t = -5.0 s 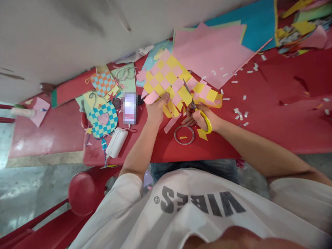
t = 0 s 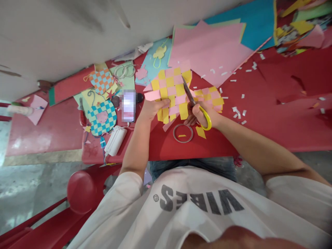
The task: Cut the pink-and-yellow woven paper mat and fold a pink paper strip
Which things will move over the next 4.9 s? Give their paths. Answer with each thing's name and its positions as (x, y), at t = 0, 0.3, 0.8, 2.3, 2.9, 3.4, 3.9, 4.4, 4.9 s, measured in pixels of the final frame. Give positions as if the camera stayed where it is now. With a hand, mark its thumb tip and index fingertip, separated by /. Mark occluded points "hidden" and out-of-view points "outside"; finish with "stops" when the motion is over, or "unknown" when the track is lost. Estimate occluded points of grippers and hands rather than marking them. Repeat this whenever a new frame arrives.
pink-and-yellow woven paper mat: (170, 91) (166, 92) (166, 97) (161, 107) (159, 110) (160, 112) (163, 105) (163, 110) (163, 111)
yellow-and-red-handled scissors: (196, 107) (195, 107) (195, 109) (187, 121) (182, 125) (184, 123) (183, 125) stops
left hand: (170, 102)/(168, 90) (168, 102)/(163, 86) (166, 107)/(163, 93) (159, 116)/(159, 108) (159, 119)/(162, 108) (158, 118)/(162, 108) (162, 112)/(162, 99) (161, 117)/(162, 108) (161, 117)/(162, 107)
right hand: (191, 106)/(188, 113) (188, 107)/(189, 114) (186, 108)/(190, 116) (188, 118)/(189, 123) (186, 122)/(190, 127) (184, 122)/(191, 126) (191, 118)/(189, 122) (186, 115)/(188, 124) (187, 119)/(187, 123)

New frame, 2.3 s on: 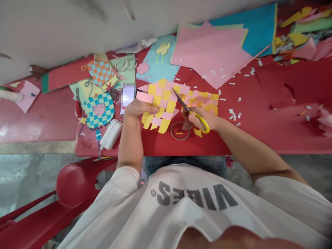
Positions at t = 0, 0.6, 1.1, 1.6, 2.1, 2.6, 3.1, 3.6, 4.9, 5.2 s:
pink-and-yellow woven paper mat: (161, 103) (159, 106) (159, 108) (163, 101) (163, 107) (163, 107) (164, 109) (164, 110) (161, 87) (172, 90)
yellow-and-red-handled scissors: (190, 113) (188, 115) (188, 114) (189, 113) (188, 113) (188, 113) (188, 113) (188, 112) (212, 91) (212, 91)
left hand: (159, 112)/(158, 104) (158, 115)/(162, 104) (158, 114)/(162, 104) (161, 108)/(162, 95) (160, 113)/(161, 104) (160, 113)/(162, 103) (161, 116)/(166, 103) (163, 118)/(167, 103) (159, 86)/(161, 83) (169, 89)/(171, 86)

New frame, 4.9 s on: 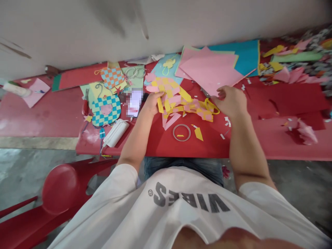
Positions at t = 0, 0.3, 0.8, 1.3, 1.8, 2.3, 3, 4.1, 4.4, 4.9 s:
pink-and-yellow woven paper mat: (167, 93) (176, 96) (177, 95) (177, 95) (177, 94) (177, 94) (180, 94) (185, 89) stops
left hand: (165, 92)/(167, 90) (174, 95)/(176, 93) (175, 95)/(177, 90) (176, 94)/(177, 91) (177, 94)/(178, 88) (179, 94)/(180, 90) unknown

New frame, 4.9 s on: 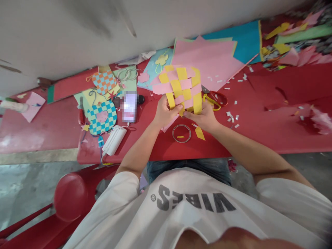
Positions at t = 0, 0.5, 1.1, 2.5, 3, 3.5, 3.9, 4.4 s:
pink-and-yellow woven paper mat: (180, 87) (182, 92) (182, 94) (150, 79) (155, 84) (156, 84) (151, 83) (150, 95)
left hand: (184, 106)/(177, 97) (183, 107)/(179, 96) (179, 103)/(176, 94) (137, 85)/(147, 79) (137, 87)/(149, 80) (135, 87)/(148, 79) (133, 88)/(144, 77) (130, 101)/(142, 89)
right hand: (183, 113)/(185, 107) (186, 109)/(189, 107) (183, 112)/(186, 106) (190, 114)/(185, 113) unknown

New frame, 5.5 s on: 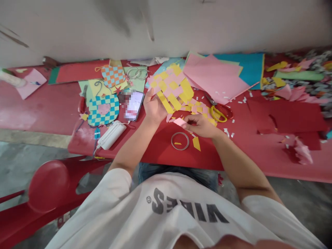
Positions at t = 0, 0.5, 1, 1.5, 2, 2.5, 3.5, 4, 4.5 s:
pink-and-yellow woven paper mat: (172, 87) (171, 95) stops
pink paper strip: (179, 122) (174, 122) (186, 118) (189, 115) (188, 113) stops
left hand: (151, 86)/(168, 81) (153, 93)/(169, 90) (154, 92)/(169, 88) (159, 94)/(170, 87) (158, 94)/(170, 89) (158, 94)/(170, 88) (158, 93)/(169, 87) (156, 92)/(168, 87) (155, 92)/(167, 88)
right hand: (181, 126)/(186, 129) (176, 125)/(182, 125) (181, 118)/(188, 112) (183, 114)/(197, 106) (185, 113)/(192, 110) (185, 115)/(191, 112) (186, 115)/(191, 117) stops

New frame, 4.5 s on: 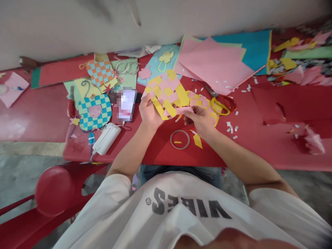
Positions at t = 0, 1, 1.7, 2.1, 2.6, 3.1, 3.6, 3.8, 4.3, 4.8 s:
pink paper strip: (184, 110) (179, 116) (177, 114) (176, 115) (180, 113) (180, 112) (179, 110) (178, 110) (178, 116) (172, 116)
right hand: (182, 110)/(187, 114) (185, 115)/(192, 115) (186, 116)/(188, 117) (185, 117)/(188, 118) (185, 113)/(193, 111) (186, 112)/(192, 112) (188, 111)/(194, 112) (189, 113)/(193, 113) (185, 119)/(185, 117) (178, 117)/(183, 116)

